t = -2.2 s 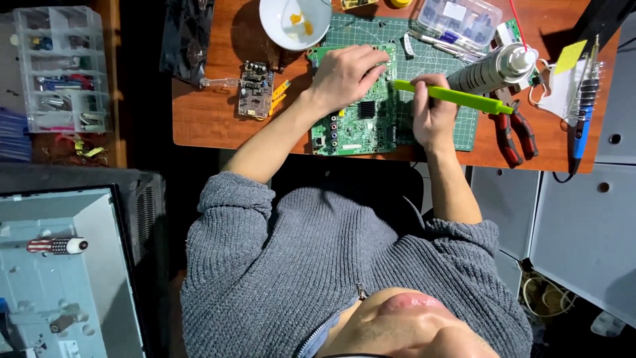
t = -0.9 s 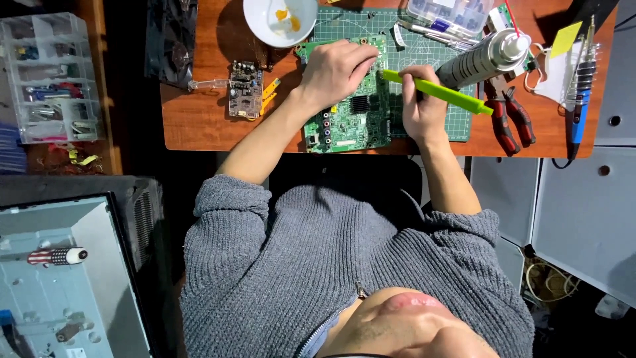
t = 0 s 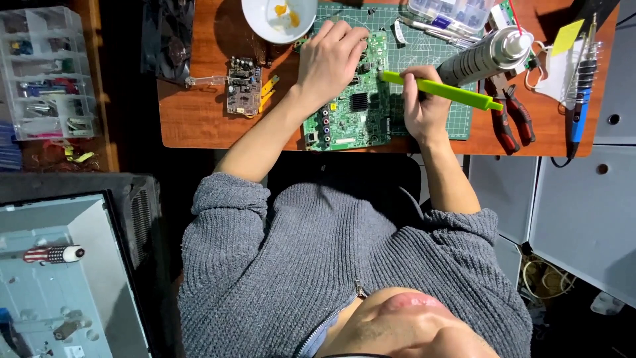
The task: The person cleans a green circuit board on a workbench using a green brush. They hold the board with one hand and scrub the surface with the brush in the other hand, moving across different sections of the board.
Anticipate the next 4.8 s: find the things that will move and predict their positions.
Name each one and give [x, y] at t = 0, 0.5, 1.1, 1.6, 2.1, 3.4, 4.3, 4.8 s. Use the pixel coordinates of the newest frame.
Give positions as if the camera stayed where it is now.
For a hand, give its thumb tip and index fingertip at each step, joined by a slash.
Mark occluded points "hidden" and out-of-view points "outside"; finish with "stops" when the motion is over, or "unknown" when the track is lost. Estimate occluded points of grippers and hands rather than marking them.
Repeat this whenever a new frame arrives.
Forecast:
lime green brush: [441, 91] [433, 94] [430, 93] [424, 100] [416, 101] [428, 99] stops
left hand: [362, 39]/[364, 36] [366, 47]/[362, 43] [368, 50]/[365, 41] [370, 58]/[368, 45] [371, 59]/[369, 45] [372, 56]/[368, 45] [372, 58]/[368, 46] [368, 54]/[369, 47]
right hand: [405, 77]/[399, 79] [400, 80]/[394, 81] [396, 81]/[392, 82] [396, 83]/[393, 84] [396, 85]/[391, 82] [403, 80]/[396, 89] [402, 84]/[395, 94] [403, 83]/[396, 95]

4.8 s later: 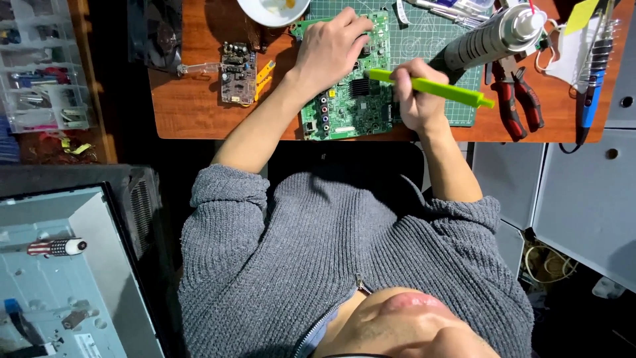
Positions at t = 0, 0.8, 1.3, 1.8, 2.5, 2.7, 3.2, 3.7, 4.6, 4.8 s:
lime green brush: [430, 87] [440, 86] [449, 80] [440, 83] [451, 80] [444, 82] [432, 88] [446, 84] [449, 88] [456, 85]
right hand: [405, 68]/[397, 81] [410, 65]/[403, 78] [414, 63]/[406, 78] [411, 65]/[403, 79] [416, 63]/[406, 78] [414, 64]/[404, 79] [408, 67]/[402, 81] [416, 65]/[405, 80] [420, 68]/[409, 82] [420, 69]/[412, 84]

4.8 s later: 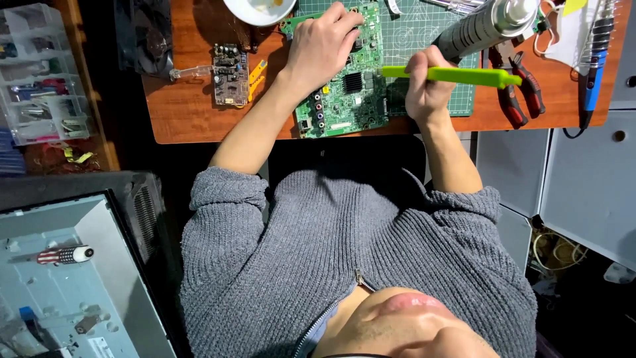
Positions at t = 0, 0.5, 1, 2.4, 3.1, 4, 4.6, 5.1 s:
lime green brush: [451, 75] [436, 75] [438, 77] [450, 73] [435, 76] [438, 77] [432, 80] [443, 81]

